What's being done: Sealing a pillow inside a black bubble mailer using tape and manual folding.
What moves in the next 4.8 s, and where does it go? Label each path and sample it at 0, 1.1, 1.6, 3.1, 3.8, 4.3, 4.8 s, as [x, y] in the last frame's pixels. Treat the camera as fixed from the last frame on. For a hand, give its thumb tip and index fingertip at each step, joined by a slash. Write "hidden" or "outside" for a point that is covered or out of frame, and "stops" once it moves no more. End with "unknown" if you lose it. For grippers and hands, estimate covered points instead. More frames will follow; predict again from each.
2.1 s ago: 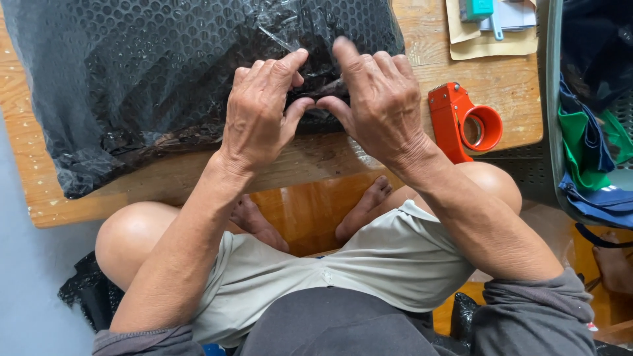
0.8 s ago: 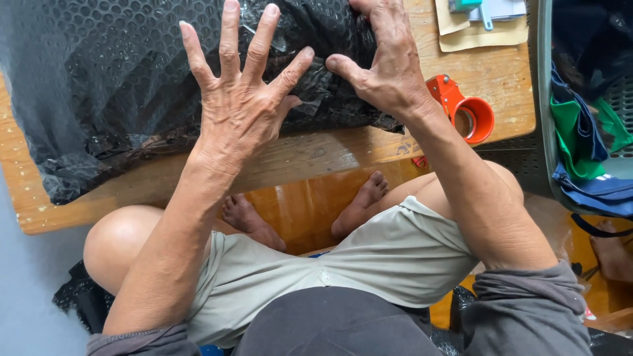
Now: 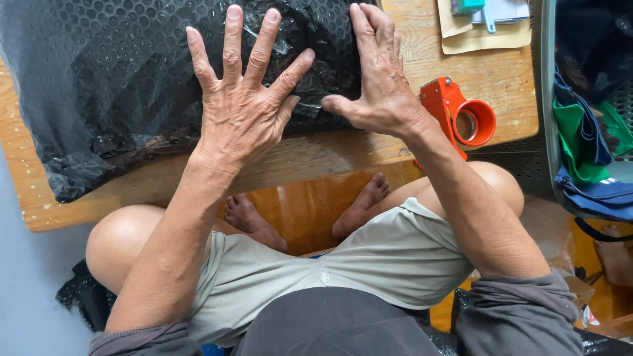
black bubble mailer with pillow inside: [188, 54] [187, 53] [187, 50] [193, 47] [204, 41] [194, 26] [187, 21]
left hand: [297, 93]/[314, 48] [285, 102]/[307, 44] [302, 105]/[309, 53] [351, 119]/[361, 105] [360, 104]/[361, 106] [369, 97]/[363, 105] [365, 99]/[365, 104]
right hand: [328, 99]/[353, 6] [297, 80]/[349, 10] [313, 97]/[347, 11] [418, 91]/[425, 62] [373, 116]/[379, 113] [366, 105]/[370, 108] [365, 105]/[371, 108]

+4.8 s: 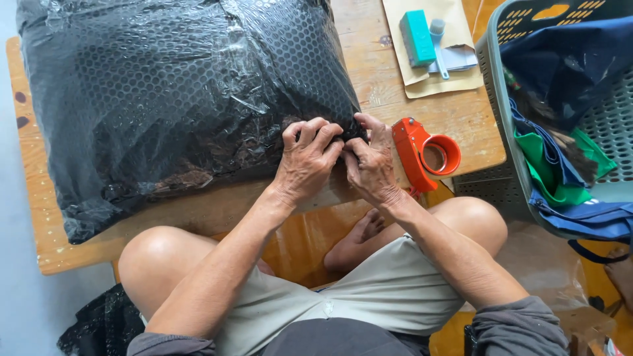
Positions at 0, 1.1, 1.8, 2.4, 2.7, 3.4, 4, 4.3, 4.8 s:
black bubble mailer with pillow inside: [186, 91] [186, 91] [187, 90] [188, 97] [200, 103] stops
orange-red tape dispenser: [424, 153] [424, 153] [424, 153] [416, 143] [417, 168] [355, 226] [345, 226] stops
left hand: [338, 141]/[339, 144] [339, 145]/[338, 148] [342, 148]/[338, 154] [344, 149]/[344, 144] [341, 171]/[342, 143] [337, 187]/[323, 163] [332, 183]/[322, 156] stops
right hand: [341, 145]/[346, 147] [347, 162]/[365, 141] [349, 159]/[364, 140] [398, 155]/[424, 152] [408, 178]/[413, 174] [354, 236]/[355, 229] [333, 245]/[346, 238] stops

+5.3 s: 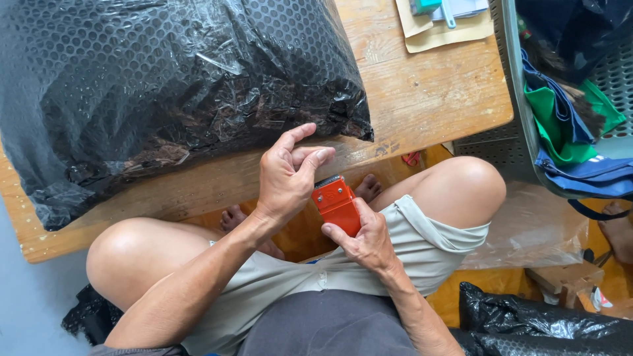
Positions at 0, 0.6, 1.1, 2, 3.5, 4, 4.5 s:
orange-red tape dispenser: [337, 207] [347, 202] [352, 218] [443, 114] [440, 109] stops
piece of clear tape: [325, 167] hidden hidden hidden [334, 150] [324, 175] [348, 129]
left hand: [322, 154]/[314, 124] [339, 171]/[339, 146] [353, 210]/[364, 177] [307, 146]/[320, 108] [313, 175]/[323, 110] [301, 161]/[308, 95] [318, 116]/[328, 99]
right hand: [322, 225]/[337, 216] [328, 215]/[341, 208] [326, 219]/[337, 219] [427, 132]/[448, 131] [341, 153]/[343, 149] [335, 185]/[338, 181] [348, 129]/[366, 127]

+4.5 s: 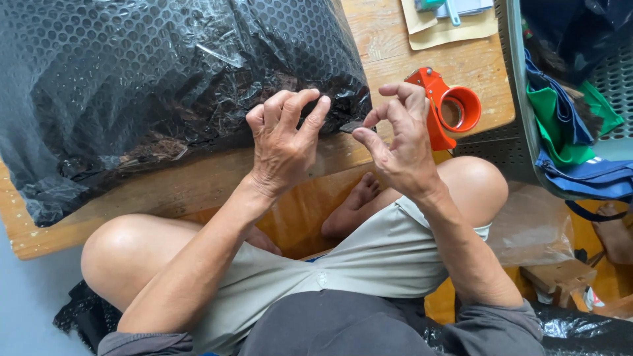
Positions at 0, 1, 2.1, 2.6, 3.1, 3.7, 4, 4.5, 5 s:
left hand: [321, 113]/[331, 96] [328, 110]/[327, 97] [326, 110]/[326, 96] [325, 113]/[328, 95] [314, 114]/[327, 95] [327, 101]/[325, 103] [325, 109]/[333, 97] [217, 102]/[145, 72] [73, 105]/[10, 100]
right hand: [352, 126]/[369, 124] [333, 107]/[374, 77] [338, 105]/[355, 83] [332, 114]/[361, 82] [339, 121]/[355, 81] [344, 106]/[354, 91] [333, 103]/[361, 92] [333, 94]/[357, 83] [346, 98]/[358, 89]

